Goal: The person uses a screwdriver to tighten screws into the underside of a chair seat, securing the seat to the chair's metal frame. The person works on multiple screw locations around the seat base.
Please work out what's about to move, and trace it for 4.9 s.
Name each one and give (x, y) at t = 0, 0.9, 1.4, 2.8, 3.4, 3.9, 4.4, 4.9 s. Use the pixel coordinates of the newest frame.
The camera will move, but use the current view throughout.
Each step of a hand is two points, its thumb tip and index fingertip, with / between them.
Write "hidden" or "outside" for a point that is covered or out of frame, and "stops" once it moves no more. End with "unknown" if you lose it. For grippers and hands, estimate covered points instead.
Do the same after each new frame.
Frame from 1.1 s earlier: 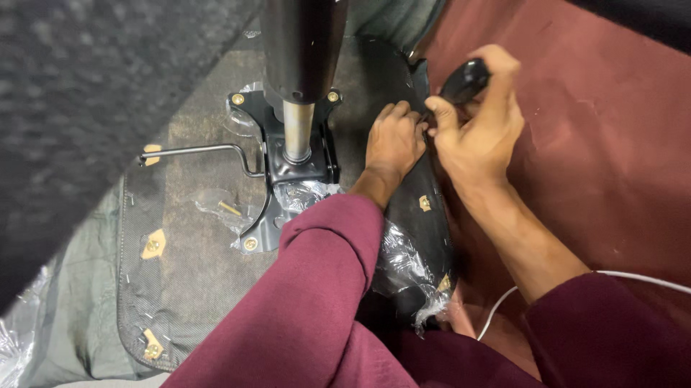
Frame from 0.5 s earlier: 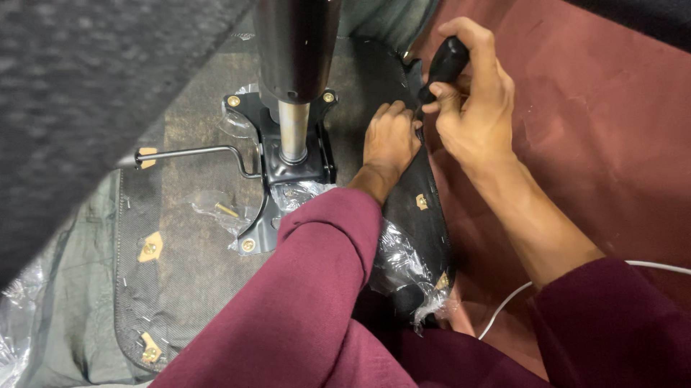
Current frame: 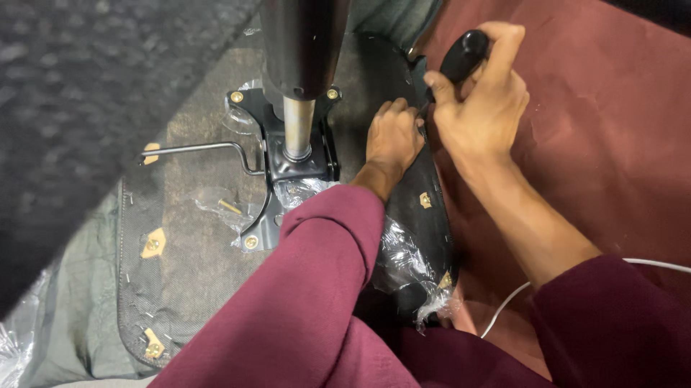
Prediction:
black-handled screwdriver: (451, 71) (458, 82) (444, 87) (489, 120) (496, 140) (493, 149) (471, 156) (413, 188)
left hand: (417, 120)/(416, 119) (414, 128)/(415, 125) (414, 129)/(410, 128) (405, 128)/(406, 124) (403, 117)/(404, 112) (405, 113)/(399, 105) (400, 125)/(403, 117) (408, 130)/(402, 127)
right hand: (432, 76)/(483, 41) (440, 74)/(497, 46) (439, 99)/(460, 32) (510, 85)/(551, 80) (513, 105)/(557, 102) (507, 114)/(551, 104) (485, 117)/(519, 112) (419, 146)/(441, 137)

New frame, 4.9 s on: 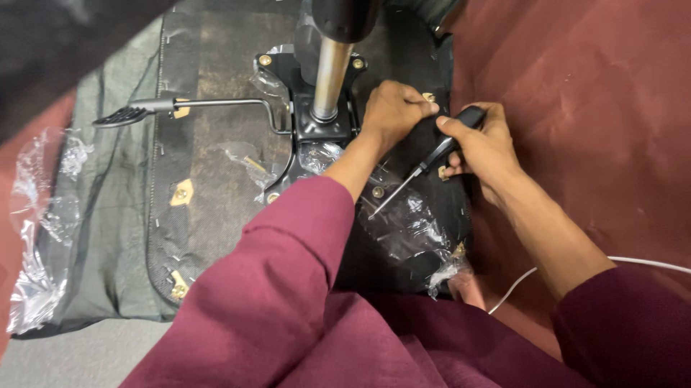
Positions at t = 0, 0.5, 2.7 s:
black-handled screwdriver: (434, 157) (416, 166) (436, 205)
left hand: (433, 107)/(427, 104) (422, 124)/(419, 124) (388, 227)/(358, 274)
right hand: (443, 121)/(466, 114) (420, 141)/(434, 130) unknown

